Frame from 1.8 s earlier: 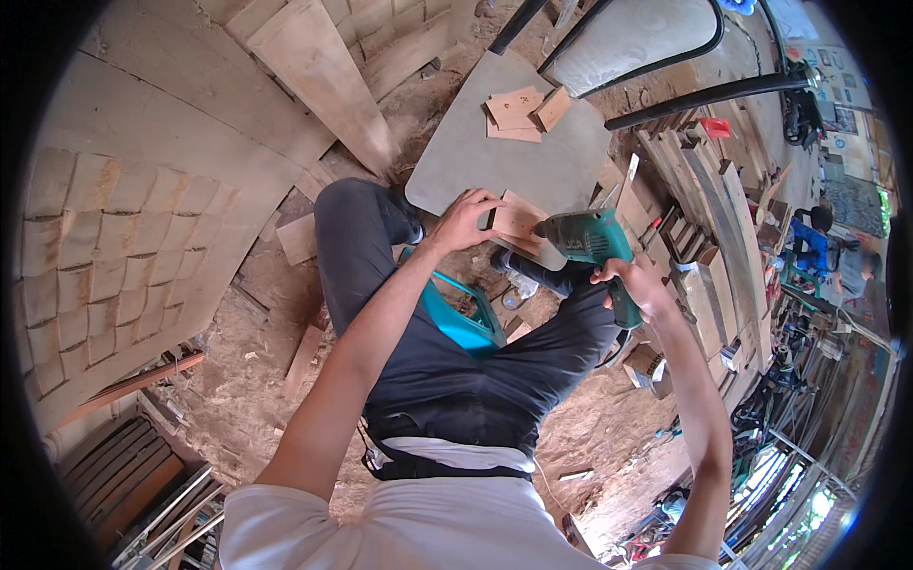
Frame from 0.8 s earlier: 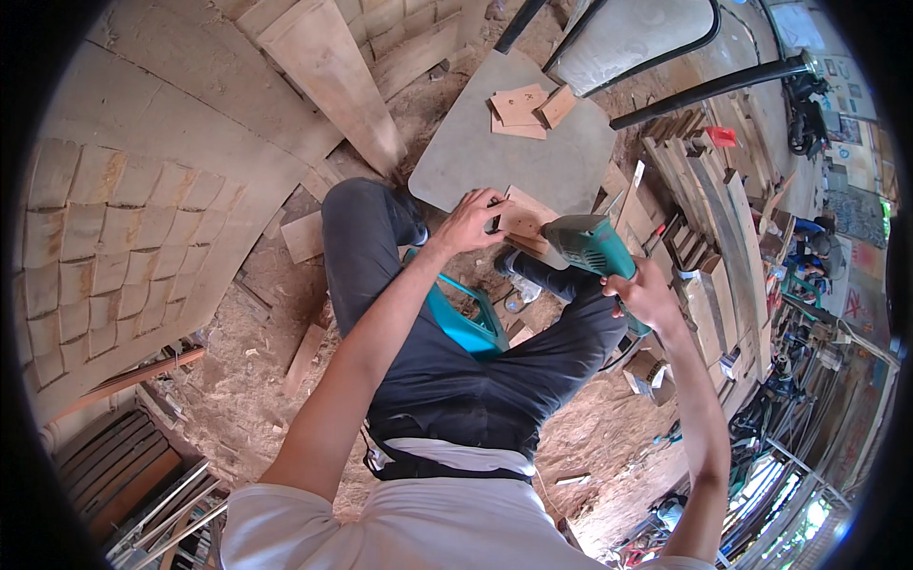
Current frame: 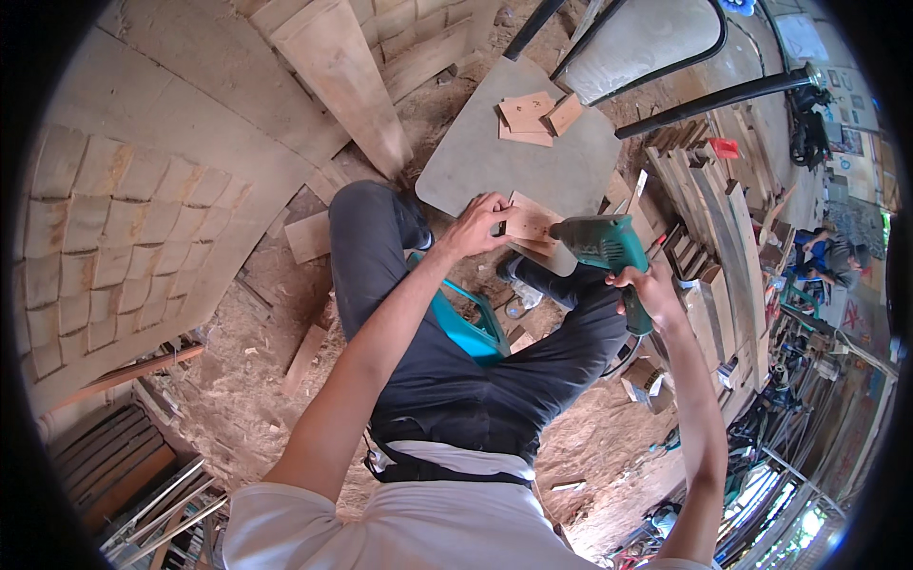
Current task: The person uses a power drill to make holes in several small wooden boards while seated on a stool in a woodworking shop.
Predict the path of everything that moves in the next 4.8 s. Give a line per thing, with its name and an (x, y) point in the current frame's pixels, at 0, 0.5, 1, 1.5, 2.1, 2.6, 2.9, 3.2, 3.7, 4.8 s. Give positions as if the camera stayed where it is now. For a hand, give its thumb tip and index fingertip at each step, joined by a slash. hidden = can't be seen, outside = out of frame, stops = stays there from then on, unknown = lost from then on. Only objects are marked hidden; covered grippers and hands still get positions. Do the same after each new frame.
green power drill: (601, 242) (601, 243) (615, 249) (624, 258) (622, 296) (592, 327) (590, 328) (584, 327) (539, 338) (580, 296)
left hand: (508, 238)/(520, 209) (509, 238)/(520, 211) (508, 238)/(519, 209) (511, 237)/(517, 208) (511, 238)/(517, 207) (495, 266)/(493, 229) (546, 326)/(545, 315) (573, 302)/(573, 307) (532, 298)/(544, 315) (555, 237)/(579, 257)
right hand: (621, 275)/(614, 277) (619, 278)/(616, 278) (637, 287)/(629, 284) (647, 294)/(634, 288) (637, 344)/(621, 324) (596, 373)/(582, 355) (594, 368)/(575, 352) (588, 369)/(573, 352) (535, 393)/(546, 369) (582, 338)/(570, 335)

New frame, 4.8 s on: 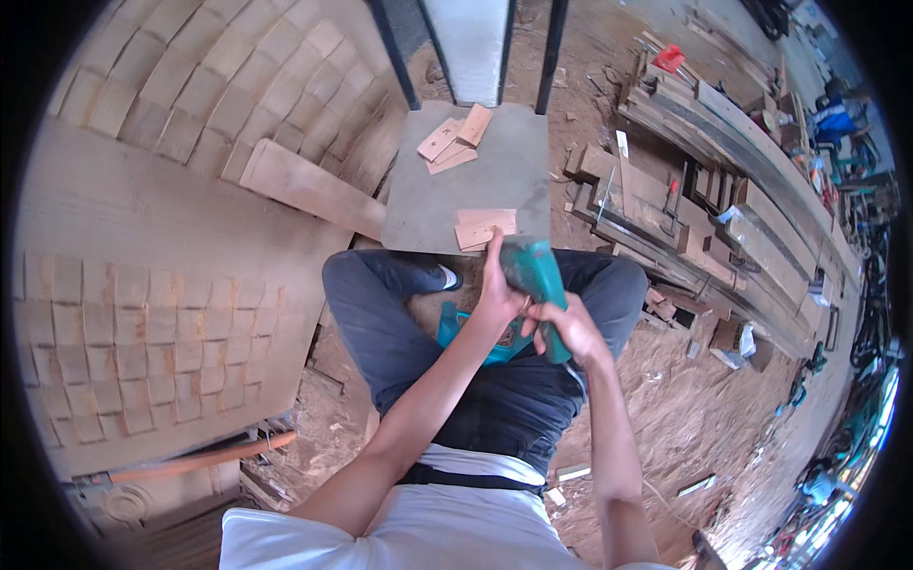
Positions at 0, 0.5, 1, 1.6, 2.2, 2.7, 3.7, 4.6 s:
green power drill: (532, 271) (522, 238) (521, 240) (523, 225) (532, 245) (534, 247) (611, 270) (627, 274)
left hand: (490, 230)/(529, 238) (475, 211)/(518, 210) (484, 217)/(525, 221) (489, 210)/(520, 212) (507, 217)/(534, 228) (507, 218)/(536, 226) (453, 235)/(448, 234) (465, 241)/(461, 242)
right hand: (536, 309)/(531, 311) (528, 271)/(529, 277) (523, 272)/(527, 281) (524, 238)/(531, 262) (541, 244)/(528, 283) (546, 252)/(533, 288) (645, 316)/(615, 303) (651, 328)/(625, 304)

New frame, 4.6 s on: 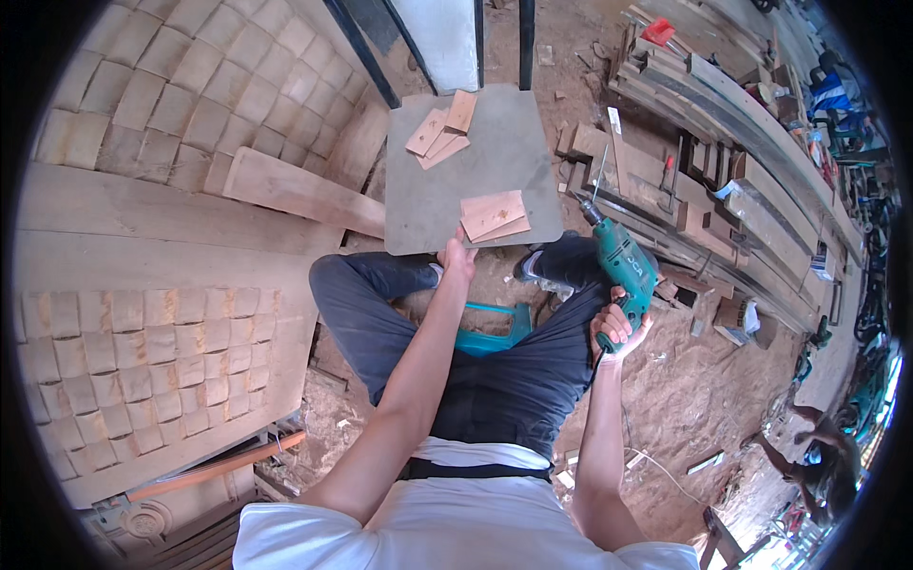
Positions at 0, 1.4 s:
green power drill: (625, 261) (594, 281)
left hand: (458, 232)/(454, 233) (467, 253)/(468, 256)
right hand: (652, 316)/(624, 292) (636, 328)/(605, 318)

